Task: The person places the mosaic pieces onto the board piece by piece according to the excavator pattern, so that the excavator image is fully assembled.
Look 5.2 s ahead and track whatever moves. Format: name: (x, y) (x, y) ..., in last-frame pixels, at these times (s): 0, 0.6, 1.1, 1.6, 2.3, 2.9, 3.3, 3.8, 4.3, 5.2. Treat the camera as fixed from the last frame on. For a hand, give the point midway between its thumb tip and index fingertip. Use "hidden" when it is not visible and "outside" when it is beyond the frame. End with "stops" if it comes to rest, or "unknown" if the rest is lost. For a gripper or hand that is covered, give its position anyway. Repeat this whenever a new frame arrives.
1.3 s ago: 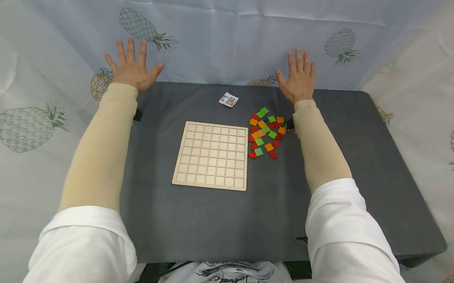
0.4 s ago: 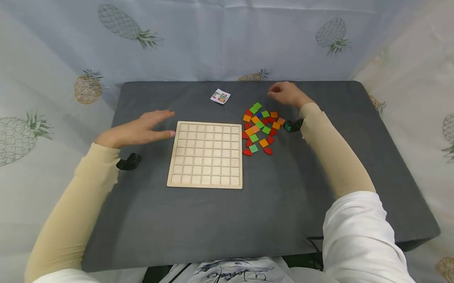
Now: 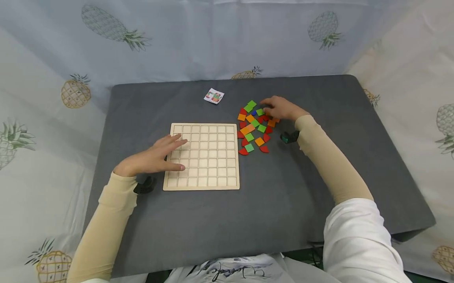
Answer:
wooden grid board: (203, 156) (203, 156) (203, 155) (208, 153) (215, 147) stops
red quarter-circle tile: (265, 118) (265, 118) (266, 112) (264, 116) (261, 107) (245, 104) (240, 106) (231, 115) (229, 122) (228, 126)
left hand: (182, 155) (180, 159) (179, 164) (188, 163) (192, 157) (188, 156) stops
right hand: (262, 105) (264, 107) (266, 117) (264, 116) (261, 105) (246, 103) (239, 104) (230, 111) (228, 119) (227, 123)

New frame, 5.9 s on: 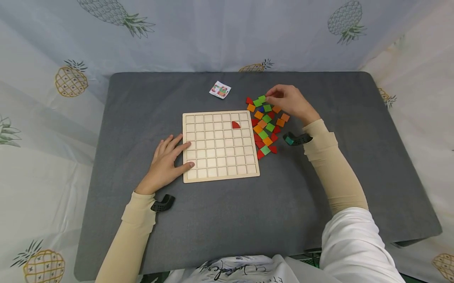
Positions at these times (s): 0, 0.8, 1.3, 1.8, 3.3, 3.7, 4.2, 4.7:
orange square tile: (285, 117) (285, 117) (284, 117) (264, 100) (226, 126) stops
right hand: (267, 97) (284, 110) (285, 115) (262, 100) (225, 124) (224, 125) (232, 118) (256, 106)

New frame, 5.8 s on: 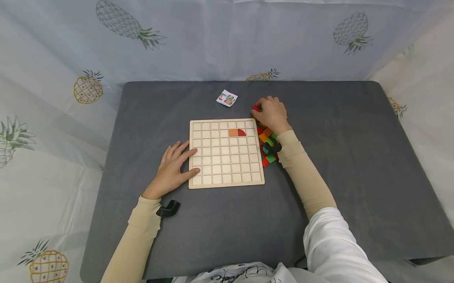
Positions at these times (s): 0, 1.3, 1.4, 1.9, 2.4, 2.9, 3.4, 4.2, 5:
red quarter-circle tile: (255, 108) (223, 131) stops
right hand: (255, 108) (222, 132) (222, 132) (222, 133) (222, 134) (228, 128) (250, 121) (275, 119) (274, 125)

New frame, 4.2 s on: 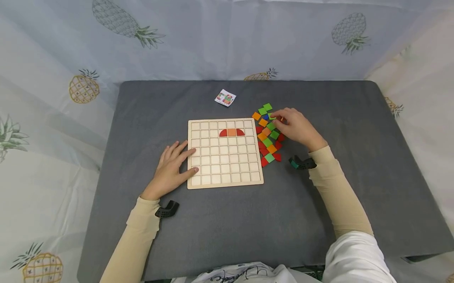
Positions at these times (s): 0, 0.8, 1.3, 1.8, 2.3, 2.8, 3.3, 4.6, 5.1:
green square tile: (271, 126) (270, 126) (274, 124) (259, 119) (246, 126) (242, 136) (240, 139) stops
right hand: (273, 119) (272, 125) (276, 125) (261, 118) (249, 126) (244, 134) (242, 138) (242, 138) (241, 133)

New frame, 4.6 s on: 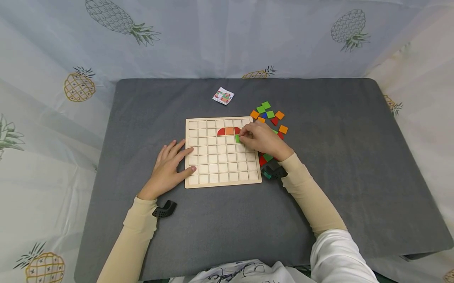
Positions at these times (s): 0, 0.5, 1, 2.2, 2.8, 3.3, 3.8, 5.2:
green square tile: (275, 132) (275, 132) hidden (270, 127) (249, 135) (241, 146) stops
right hand: (240, 137) (239, 132) (255, 123) (269, 128) (247, 137) (240, 148) (240, 149) (256, 126)

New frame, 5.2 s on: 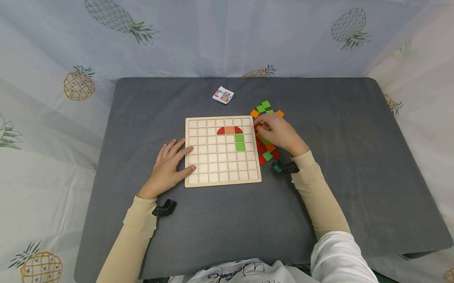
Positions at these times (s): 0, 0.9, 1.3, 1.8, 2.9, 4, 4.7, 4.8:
green square tile: (270, 112) (270, 123) (270, 120) (246, 129) (230, 147) stops
green square tile: (265, 141) (265, 141) (265, 141) (265, 141) (265, 141) (266, 141) (267, 131) (267, 129)
right hand: (256, 126) (271, 121) (272, 120) (247, 127) (229, 146) (269, 139) (269, 132) (268, 130)

